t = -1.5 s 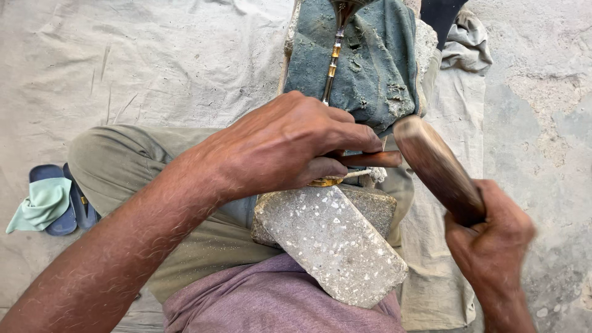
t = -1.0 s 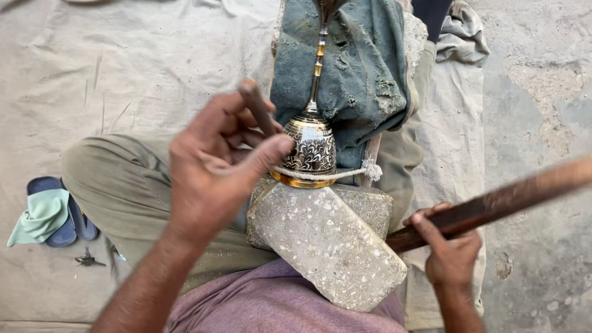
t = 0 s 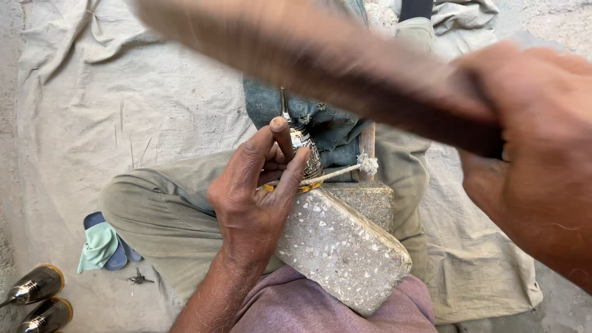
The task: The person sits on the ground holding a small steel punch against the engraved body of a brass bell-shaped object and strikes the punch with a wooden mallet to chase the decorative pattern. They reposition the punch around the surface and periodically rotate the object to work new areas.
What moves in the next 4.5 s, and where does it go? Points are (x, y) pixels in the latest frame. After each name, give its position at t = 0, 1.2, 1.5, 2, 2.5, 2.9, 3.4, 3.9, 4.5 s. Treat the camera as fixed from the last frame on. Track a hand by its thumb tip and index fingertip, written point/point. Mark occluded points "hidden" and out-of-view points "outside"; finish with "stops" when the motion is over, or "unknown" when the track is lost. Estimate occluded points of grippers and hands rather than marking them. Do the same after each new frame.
dark wooden mallet stick: (347, 69) (355, 91) (426, 58) (416, 78) (375, 109) (549, 72) (254, 92) outside (380, 106)
small brown-handled punch: (285, 142) (302, 140) (303, 140) (307, 143) (311, 145) (273, 148) (268, 159) (284, 147) (229, 186)
left hand: (305, 156)/(281, 122) (313, 162)/(300, 120) (315, 164)/(303, 119) (314, 167)/(308, 122) (316, 166)/(313, 124) (297, 162)/(275, 131) (297, 162)/(276, 163) (306, 162)/(289, 153) (253, 183)/(247, 161)
right hand: (453, 119)/(454, 74) (430, 122)/(428, 95) (431, 125)/(435, 95) (437, 132)/(443, 108) (437, 146)/(443, 130) (452, 120)/(473, 84) (434, 96)/(412, 65) (426, 55)/(459, 13) (384, 176)/(389, 154)

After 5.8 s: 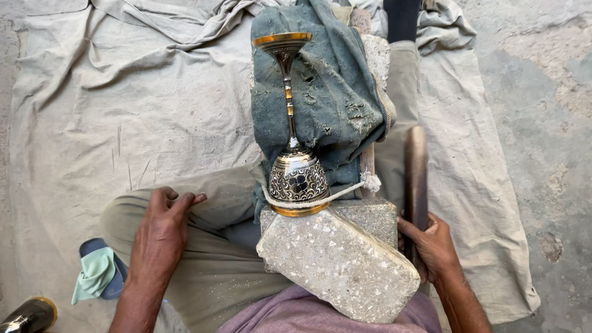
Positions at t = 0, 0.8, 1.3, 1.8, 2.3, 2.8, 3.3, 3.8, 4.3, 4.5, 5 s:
dark wooden mallet stick: (416, 194) (426, 181) (480, 154) (495, 156) (429, 204) (521, 197) (553, 95) (497, 157) (542, 148) (522, 168) outside
small brown-handled punch: hidden (338, 137) (344, 138) (345, 139) (318, 150) (321, 162) (335, 164) (340, 166) (348, 172) (347, 173) (349, 178)
left hand: (186, 210)/(198, 192) (326, 168)/(337, 122) (334, 172)/(348, 128) (333, 173)/(354, 123) (317, 180)/(323, 134) (324, 188)/(317, 151) (332, 192)/(327, 147) (336, 196)/(340, 146) (341, 199)/(353, 156) (340, 203)/(355, 159) (337, 205)/(352, 163)
right hand: (397, 219)/(401, 215) (408, 222)/(419, 206) (422, 210)/(430, 192) (436, 219)/(456, 229) (411, 219)/(412, 210) (463, 222)/(481, 176) (506, 203)/(542, 206) (511, 229)/(538, 215) (522, 233)/(540, 214) (527, 249)/(547, 232) (503, 225)/(523, 221)

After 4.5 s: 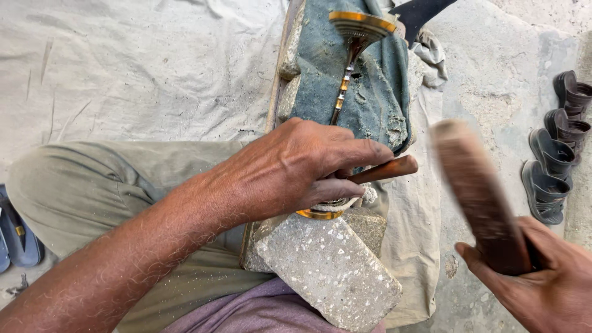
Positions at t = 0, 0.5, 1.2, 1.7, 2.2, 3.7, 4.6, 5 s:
dark wooden mallet stick: (479, 199) (550, 217) (553, 261) (555, 276) (554, 267) (426, 226) (471, 79) (468, 47)
small brown-handled punch: (379, 171) (382, 177) (383, 182) (383, 186) (384, 189) (384, 114) (303, 147) (298, 146)
left hand: (361, 199)/(393, 158) (359, 201)/(390, 162) (360, 205)/(401, 168) (357, 208)/(402, 172) (362, 211)/(406, 172) (367, 155)/(406, 105) (324, 169)/(305, 136) (322, 167)/(296, 131)
right hand: (468, 265)/(487, 254) (465, 244)/(481, 242) (454, 252)/(477, 249) (471, 249)/(504, 245) (467, 260)/(477, 261) (396, 252)/(403, 248) (515, 136)/(537, 100) (521, 101)/(509, 61)

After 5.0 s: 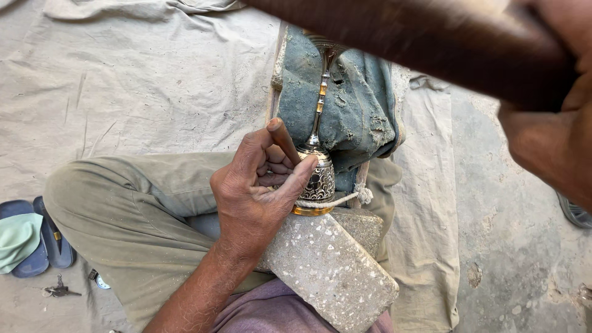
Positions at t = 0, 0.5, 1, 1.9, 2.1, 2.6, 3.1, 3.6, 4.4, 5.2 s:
dark wooden mallet stick: (435, 42) (428, 32) (365, 52) (418, 45) (442, 38) (544, 29) (436, 72) (382, 96) (421, 82) (362, 109)
small brown-handled punch: (286, 143) (286, 138) (290, 136) (296, 134) (297, 134) (297, 133) (300, 150) (299, 154) (297, 150) (307, 150)
left hand: (309, 162)/(283, 131) (308, 158)/(288, 127) (309, 159)/(291, 126) (311, 159)/(295, 118) (312, 160)/(298, 122) (311, 158)/(300, 127) (321, 173)/(303, 134) (319, 169)/(298, 132) (315, 171)/(296, 135) (319, 174)/(309, 129)
right hand: (493, 88)/(472, 50) (488, 91)/(451, 37) (479, 102)/(456, 76) (448, 88)/(420, 53) (447, 83)/(423, 47) (464, 62)/(471, 67) (431, 154)/(452, 116) (499, 145)/(484, 98) (476, 154)/(471, 113) (465, 160)/(451, 122)

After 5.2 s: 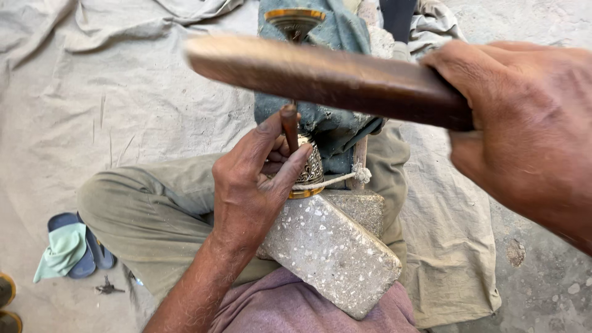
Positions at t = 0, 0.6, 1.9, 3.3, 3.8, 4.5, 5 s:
dark wooden mallet stick: (342, 81) (404, 60) (431, 59) (434, 118) (442, 74) (496, 64) (401, 74)
small brown-handled punch: (291, 130) (297, 130) (305, 129) (339, 129) (336, 118) (334, 112) (333, 109)
left hand: (307, 153)/(290, 110) (310, 155)/(298, 104) (311, 154)/(308, 104) (329, 162)/(350, 106) (328, 153)/(341, 99) (327, 144)/(338, 93) (325, 143)/(333, 92)
right hand: (458, 118)/(435, 79) (455, 119)/(456, 88) (446, 115)/(461, 83) (451, 176)/(459, 154) (444, 154)/(457, 127) (432, 119)/(447, 92) (443, 142)/(446, 121)

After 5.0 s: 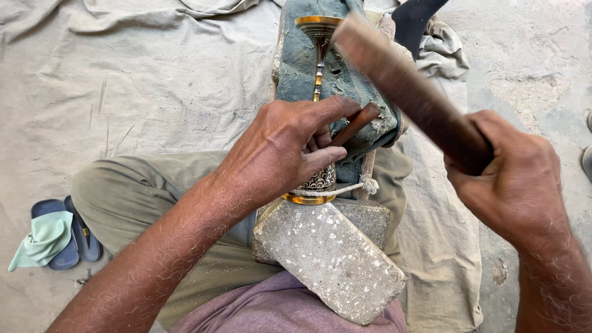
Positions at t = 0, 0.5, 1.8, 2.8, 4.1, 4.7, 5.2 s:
dark wooden mallet stick: (416, 97) (525, 105) (426, 100) (422, 196) (463, 133) (546, 103) (553, 174)
small brown-handled punch: (352, 127) (353, 123) (347, 121) (177, 147) (353, 135) (344, 146) (316, 105)
left hand: (341, 158)/(356, 110) (343, 155)/(358, 104) (339, 150)/(350, 96) (193, 166)/(179, 139) (342, 165)/(364, 113) (333, 174)/(356, 130) (327, 149)/(330, 103)
right hand: (451, 167)/(456, 147) (452, 144)/(480, 114) (475, 160)/(478, 144) (397, 222)/(407, 210) (477, 190)/(482, 171) (500, 174)/(516, 162) (490, 180)/(508, 170)

